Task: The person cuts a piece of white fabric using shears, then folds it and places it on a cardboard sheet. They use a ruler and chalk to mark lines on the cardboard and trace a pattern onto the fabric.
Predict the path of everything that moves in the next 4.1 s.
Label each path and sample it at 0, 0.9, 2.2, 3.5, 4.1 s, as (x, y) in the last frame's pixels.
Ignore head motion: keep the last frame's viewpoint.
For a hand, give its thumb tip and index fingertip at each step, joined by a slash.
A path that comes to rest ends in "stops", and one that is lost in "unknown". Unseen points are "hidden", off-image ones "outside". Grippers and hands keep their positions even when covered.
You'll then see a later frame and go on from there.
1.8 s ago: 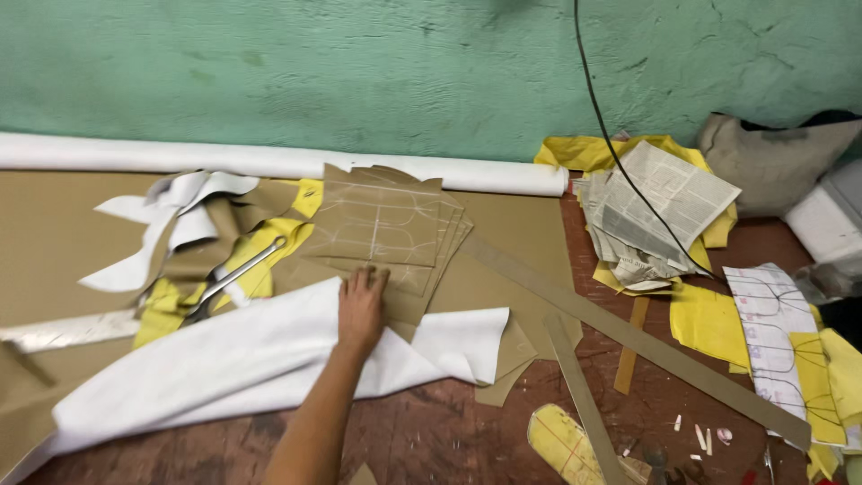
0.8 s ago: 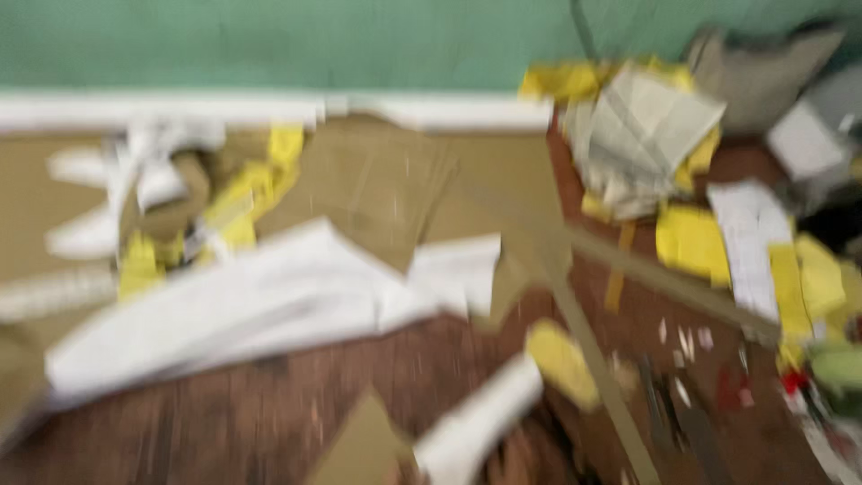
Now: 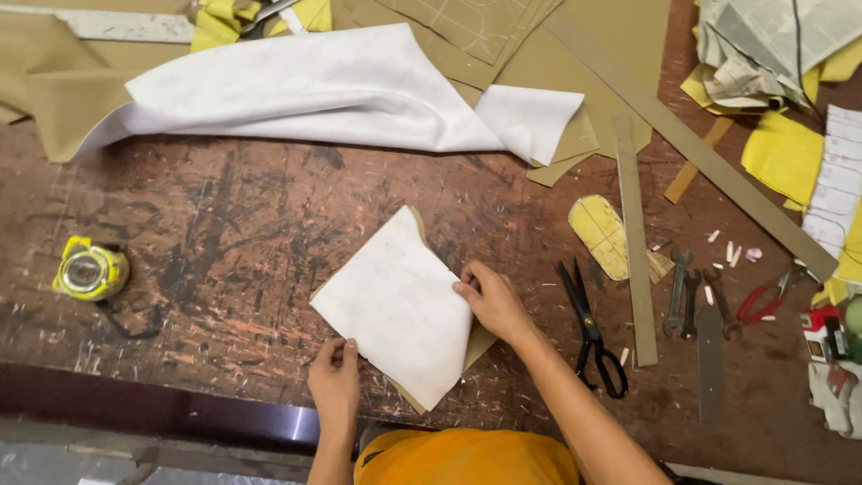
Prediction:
left hand: (350, 340)/(351, 343) (342, 335)/(342, 344) (348, 334)/(318, 295) (339, 331)/(303, 297) (331, 326)/(299, 295)
right hand: (451, 282)/(462, 276) (481, 302)/(491, 300) (499, 321)/(504, 309) (522, 324)/(522, 310) (545, 319)/(546, 306)

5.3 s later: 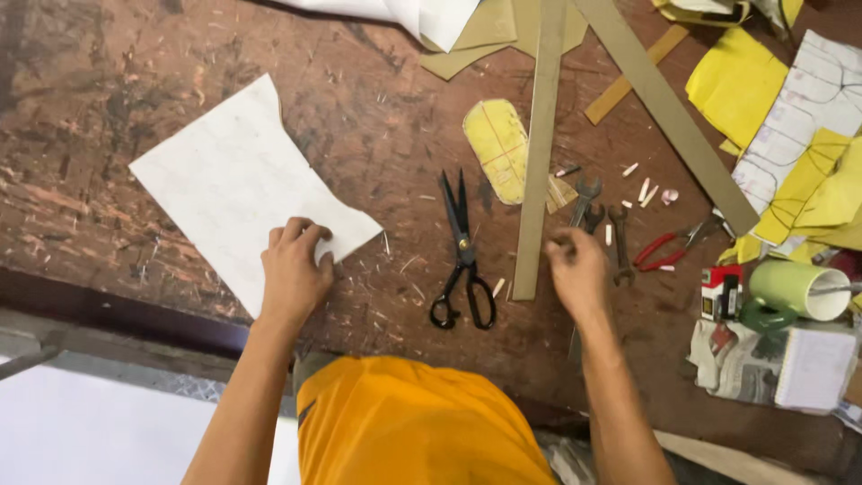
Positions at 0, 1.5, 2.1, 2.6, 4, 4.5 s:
cut fabric panel, white on one side and khaki with chalk lines on the other: (242, 189) (242, 189) (242, 189) (242, 189) (242, 189) (255, 209)
small white chalk piece: (498, 287) hidden hidden hidden (384, 225) hidden
left hand: (329, 254)/(328, 235) (360, 263)/(363, 233) (378, 255)/(372, 234) (380, 255)/(372, 238) (367, 259)/(372, 246) (368, 265)/(373, 248)
right hand: (551, 246)/(558, 234) (395, 239)/(385, 230) (393, 232)/(391, 226) (394, 234)/(395, 228) (400, 244)/(391, 235) (392, 249)/(391, 237)

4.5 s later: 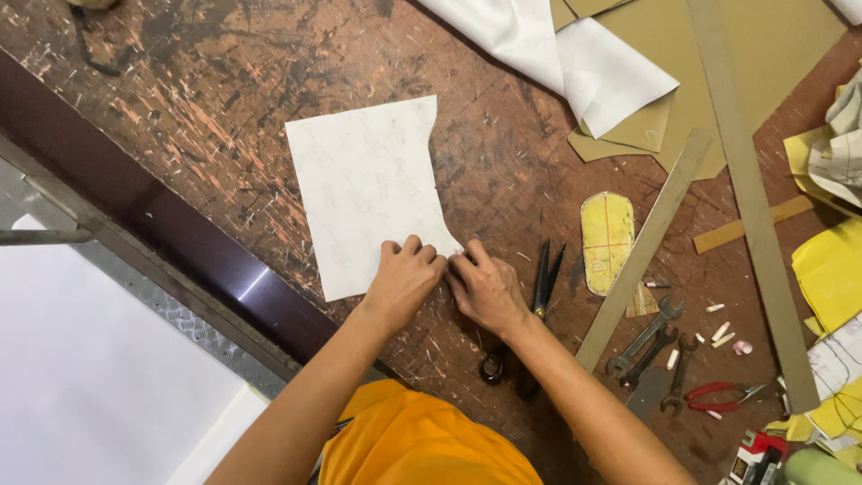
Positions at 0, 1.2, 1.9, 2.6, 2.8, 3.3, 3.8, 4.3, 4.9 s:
cut fabric panel, white on one side and khaki with chalk lines on the other: (366, 193) (368, 185) (369, 185) (371, 185) (371, 186) (368, 192) (382, 211) (383, 221) (383, 225)
small white chalk piece: hidden hidden (451, 268) (461, 253) (464, 249) (472, 239) (461, 259) (469, 279) (468, 275)
left hand: (422, 280)/(433, 267) (431, 267)/(440, 260) (441, 255)/(440, 258) (443, 260)/(444, 259) (441, 260)/(442, 260) (437, 269)/(436, 267) (406, 137)/(404, 108) (408, 152)/(404, 133) (405, 152)/(405, 138)
right hand: (450, 275)/(455, 264) (456, 259)/(457, 251) (456, 276)/(457, 267) (462, 277)/(460, 269) (461, 273)/(458, 264) (477, 254)/(468, 241) (452, 284)/(451, 265) (460, 302)/(459, 282) (457, 299)/(456, 279)

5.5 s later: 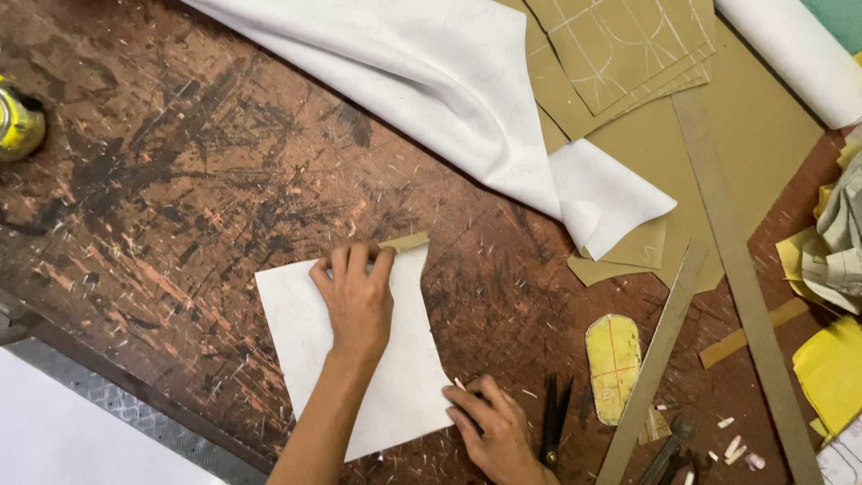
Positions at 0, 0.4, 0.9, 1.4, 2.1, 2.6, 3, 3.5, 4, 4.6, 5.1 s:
cut fabric panel, white on one side and khaki with chalk lines on the other: (358, 346) (362, 348) (357, 346) (356, 346) (355, 342) (388, 47) (372, 188) stops
shorter khaki ruler strip: (652, 366) (652, 366) (652, 366) (652, 366) (652, 366) (652, 366) (647, 372) (642, 379) (420, 376) (404, 350) (405, 343)
small white chalk piece: (458, 384) (440, 330) (416, 259) (419, 255) (513, 327) hidden hidden hidden hidden hidden hidden
left hand: (376, 270)/(388, 250) (392, 279)/(397, 261) (399, 284)/(407, 268) (402, 283)/(408, 270) (387, 260)/(391, 253) (345, 7)/outside (382, 333)/(364, 297) (372, 340)/(350, 292) (371, 269)/(354, 227) (398, 283)/(385, 238) (399, 280)/(388, 236)
right hand: (452, 412)/(449, 391) (465, 293)/(457, 275) (426, 261)/(417, 249) (426, 255)/(420, 243) (529, 311)/(518, 321) (604, 409)/(589, 394) unknown

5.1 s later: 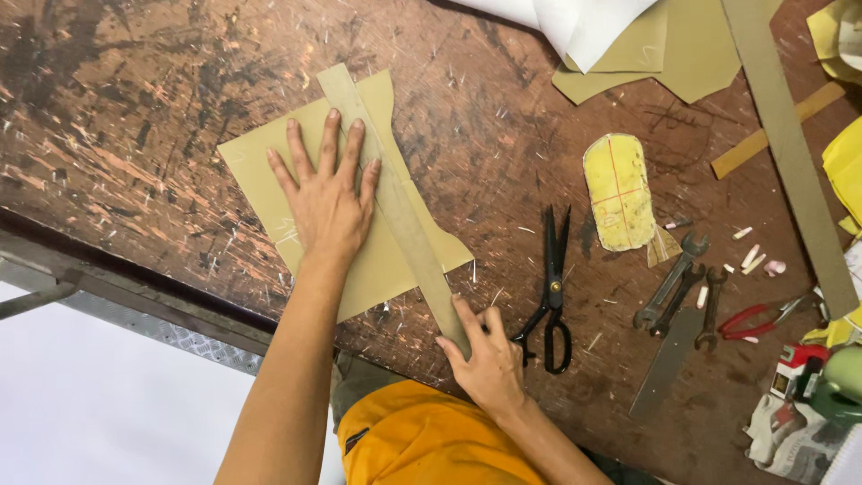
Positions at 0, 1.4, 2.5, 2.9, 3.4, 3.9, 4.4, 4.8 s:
shorter khaki ruler strip: (399, 216) (398, 216) (411, 235) (413, 233) (414, 229) (413, 227) (380, 230) (581, 159)
small white chalk piece: hidden hidden hidden (374, 96) (453, 264) (485, 258) hidden hidden
left hand: (381, 154)/(361, 109) (407, 209)/(359, 123) (413, 236)/(366, 134) (418, 237)/(372, 134) (419, 236)/(372, 129) (418, 232)/(367, 125) (338, 218)/(297, 183) (367, 266)/(344, 229)
right hand: (439, 343)/(456, 298) (446, 342)/(460, 302) (411, 155)/(416, 171) (365, 83)/(360, 65) (463, 267)/(462, 262) (497, 281)/(478, 271) (448, 313)/(456, 295) (607, 261)/(610, 255)

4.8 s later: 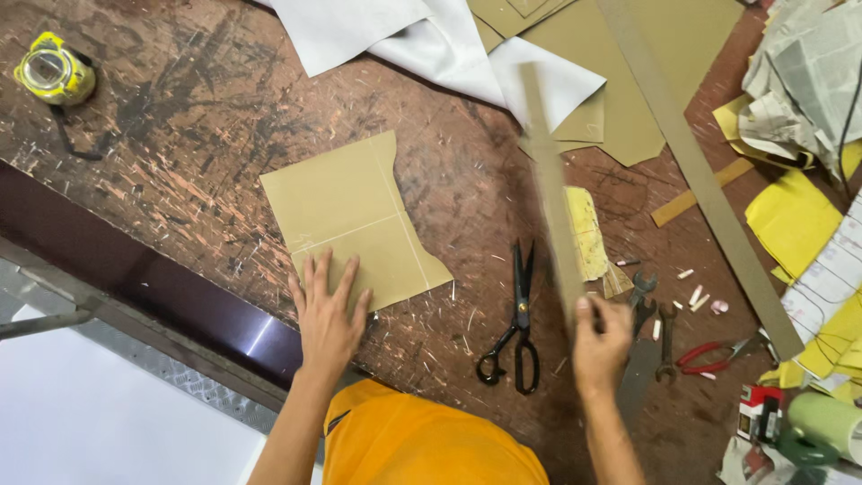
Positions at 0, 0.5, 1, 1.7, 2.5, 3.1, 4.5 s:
cut fabric panel, white on one side and khaki with chalk lines on the other: (343, 24) (343, 24) (343, 24) outside outside stops
shorter khaki ruler strip: (555, 209) (616, 246) stops
yellow oval pattern template: (585, 234) (585, 234) (585, 234) (585, 234) (523, 228) (370, 231) (376, 230)
left hand: (367, 287)/(351, 253) (353, 259)/(326, 201) (231, 150)/(223, 117) (345, 31)/(346, 27) (334, 240)/(344, 220) (369, 250)/(374, 200) (365, 268)/(355, 206)
right hand: (582, 300)/(586, 296) (649, 320)/(656, 315) (484, 284)/(474, 287) (497, 311)/(501, 297) (546, 262)/(564, 258) (385, 272)/(412, 260) (383, 285)/(413, 260)

